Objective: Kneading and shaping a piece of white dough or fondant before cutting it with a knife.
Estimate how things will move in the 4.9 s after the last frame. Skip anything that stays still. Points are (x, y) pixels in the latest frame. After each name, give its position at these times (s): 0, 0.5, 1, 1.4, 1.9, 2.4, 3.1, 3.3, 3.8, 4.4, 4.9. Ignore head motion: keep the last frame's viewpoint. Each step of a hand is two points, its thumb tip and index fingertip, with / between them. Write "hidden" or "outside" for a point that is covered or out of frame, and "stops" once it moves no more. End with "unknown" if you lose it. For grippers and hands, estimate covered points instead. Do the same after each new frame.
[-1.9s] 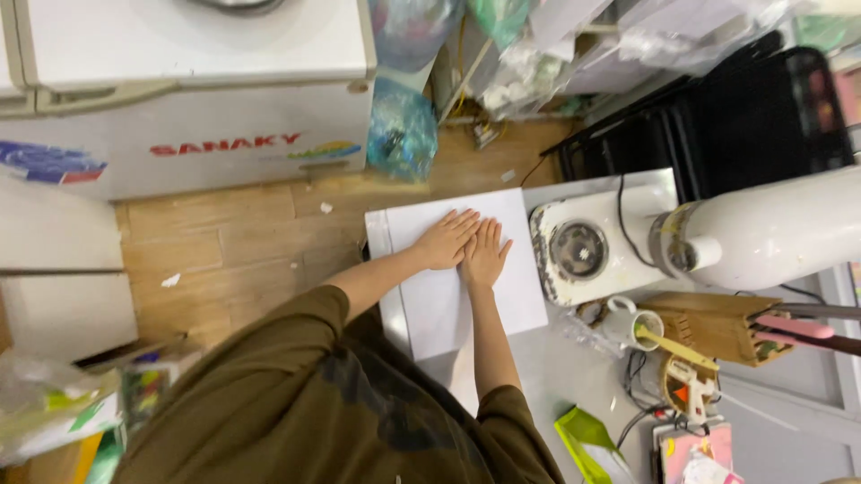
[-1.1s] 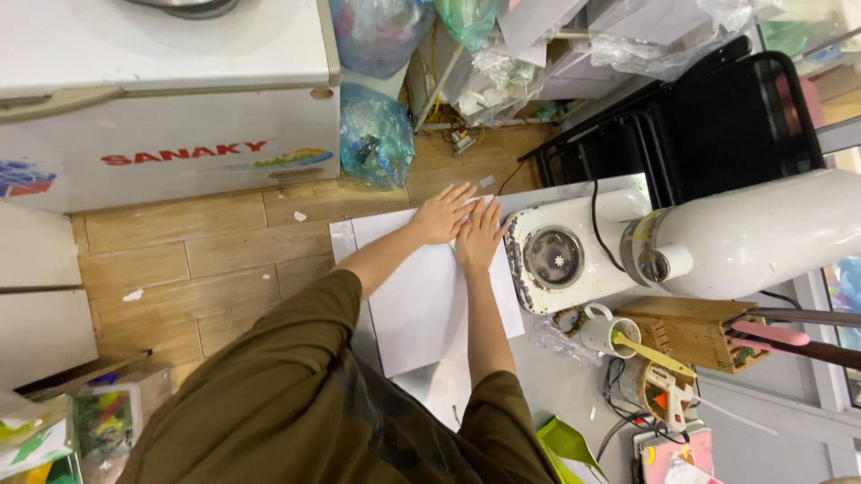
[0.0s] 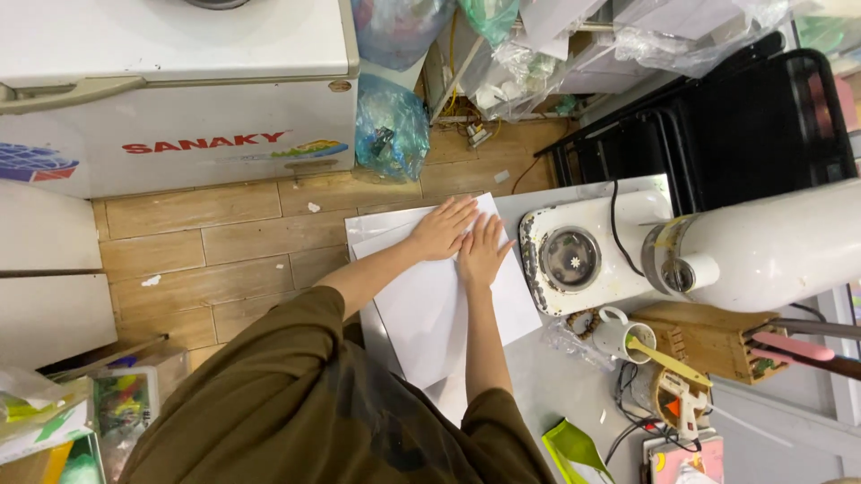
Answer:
white square board: (447, 292) (451, 326) stops
white dough roll: hidden (426, 306) (430, 301) (434, 298) (442, 263) (445, 266) (441, 282) (440, 287) (438, 298) (441, 304) (440, 308)
left hand: (462, 237)/(473, 210) (401, 335)/(417, 303) (467, 251)/(481, 224) (409, 340)/(422, 301) (463, 244)/(460, 200) (428, 309)/(437, 269) (441, 286)/(451, 256) (425, 311)/(433, 277) (418, 296)/(428, 285) (451, 277)/(460, 247) (423, 333)/(429, 298)
right hand: (470, 235)/(487, 214) (412, 336)/(433, 310) (475, 246)/(497, 227) (421, 334)/(449, 311) (476, 243)/(500, 228) (442, 292)/(467, 271) (451, 282)/(476, 264) (433, 306)/(459, 288) (452, 319)/(461, 308) (467, 278)/(493, 263) (424, 333)/(438, 310)

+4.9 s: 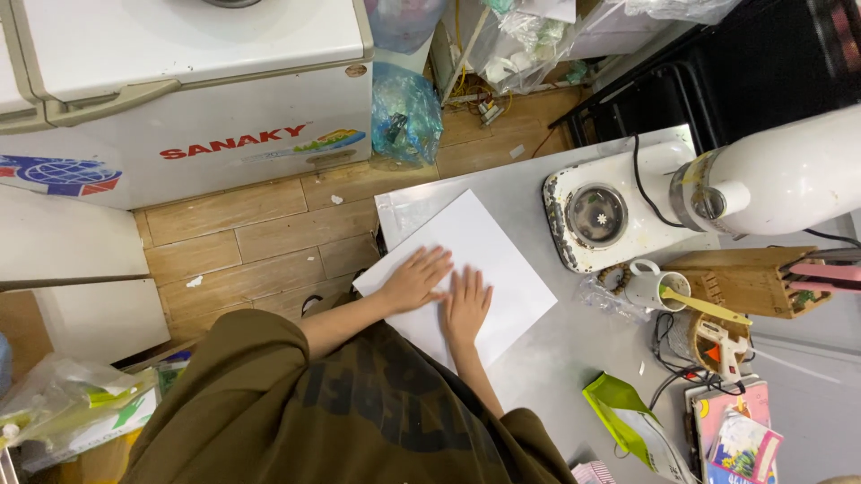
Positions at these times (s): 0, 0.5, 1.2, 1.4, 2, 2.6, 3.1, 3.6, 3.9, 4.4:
white dough roll: (460, 266) (459, 269) (462, 280) (463, 283) (482, 227) (456, 260) (434, 288) (475, 234) (452, 279) (445, 268)
left hand: (445, 291)/(448, 256) (442, 269)/(460, 263) (480, 252)/(482, 219) (460, 307)/(466, 262) (488, 231)/(482, 197) (469, 253)/(469, 215) (423, 324)/(431, 278) (479, 224)/(477, 189) (434, 286)/(445, 252) (440, 282)/(459, 264)
right hand: (446, 291)/(458, 268) (468, 281)/(467, 269) (484, 241)/(501, 223) (462, 289)/(483, 268) (489, 227)/(510, 207) (474, 243)/(494, 224) (438, 304)/(461, 281) (487, 219)/(513, 202) (458, 297)/(481, 273) (488, 316)/(511, 303)

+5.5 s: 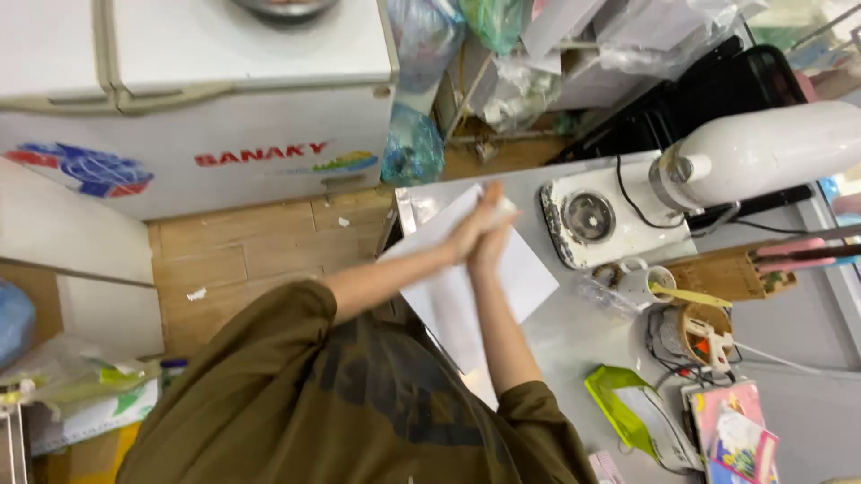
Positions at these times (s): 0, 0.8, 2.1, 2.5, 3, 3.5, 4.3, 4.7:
white dough roll: (495, 215) (479, 254) (473, 249) (460, 253) (453, 251) stops
knife with blue handle: hidden hidden hidden (526, 302) (486, 294) (483, 297) (480, 292) (478, 290)
left hand: (487, 188)/(494, 169) (491, 266)/(494, 249) (466, 260)/(470, 243) (482, 271)/(492, 249) (481, 269)/(486, 256) stops
right hand: (494, 215)/(494, 193) (615, 265)/(610, 256) outside (508, 334)/(546, 308) (474, 328)/(492, 295) (471, 330)/(489, 298) (470, 321)/(486, 293) (468, 316)/(483, 288)

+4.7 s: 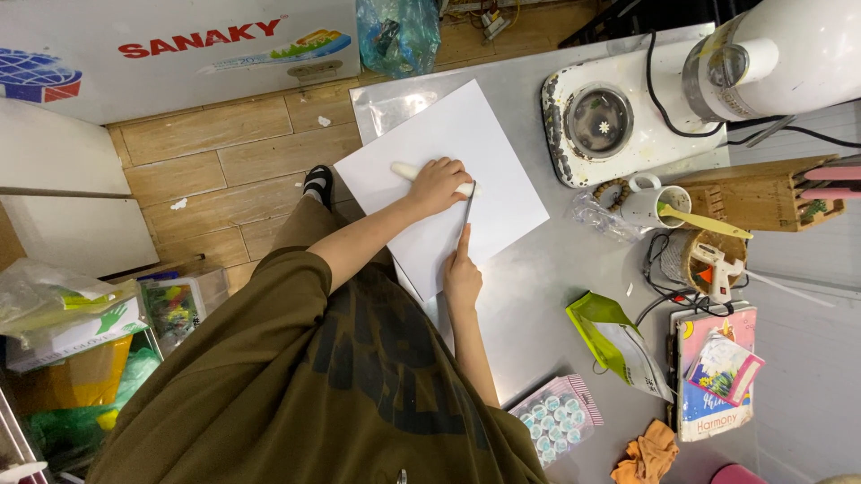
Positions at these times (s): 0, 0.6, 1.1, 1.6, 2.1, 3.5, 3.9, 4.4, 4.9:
knife with blue handle: (465, 226) (496, 237) (510, 247) (500, 250) (500, 251) (461, 228) (461, 226) stops
small white dough piece: hidden (504, 205) hidden hidden hidden (498, 175) stops
left hand: (465, 201)/(469, 184) (465, 202)/(470, 187) (491, 222)/(515, 191) (502, 207)/(513, 187) (488, 210)/(502, 181) (441, 195)/(450, 180) (456, 198)/(463, 184) stops
right hand: (454, 255)/(470, 224) (479, 261)/(504, 237) (487, 273)/(513, 254) (482, 274)/(505, 257) (479, 274)/(505, 259) (445, 258)/(465, 234) (446, 256)/(469, 228) (449, 250)/(469, 219) (451, 253)/(473, 224)

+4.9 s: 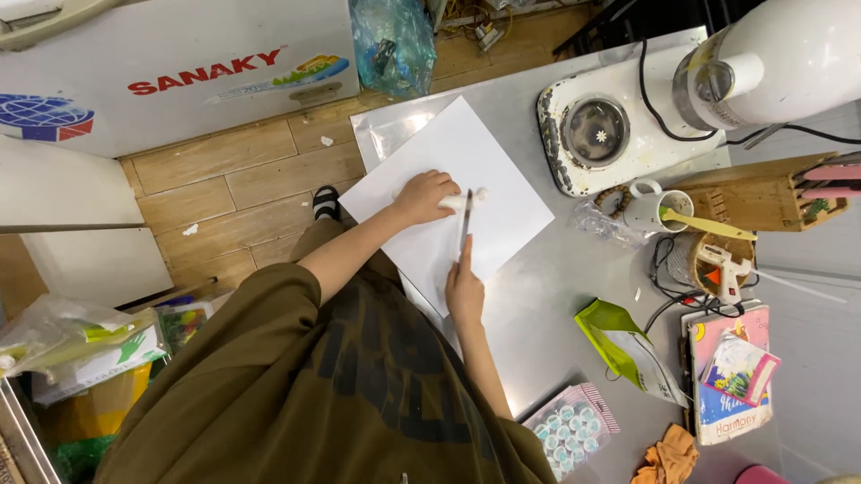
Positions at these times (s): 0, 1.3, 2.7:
white square board: (447, 206) (473, 235) (501, 263)
white dough roll: (429, 199) (409, 199) (396, 178)
knife with blue handle: (465, 233) (466, 260) (436, 229)
small white dough piece: (475, 200) (493, 257) (493, 257)
left hand: (453, 215)/(457, 194) (425, 208)/(430, 181) (412, 197)/(416, 173)
right hand: (455, 266)/(475, 236) (466, 286)/(480, 266) (431, 253)/(442, 225)

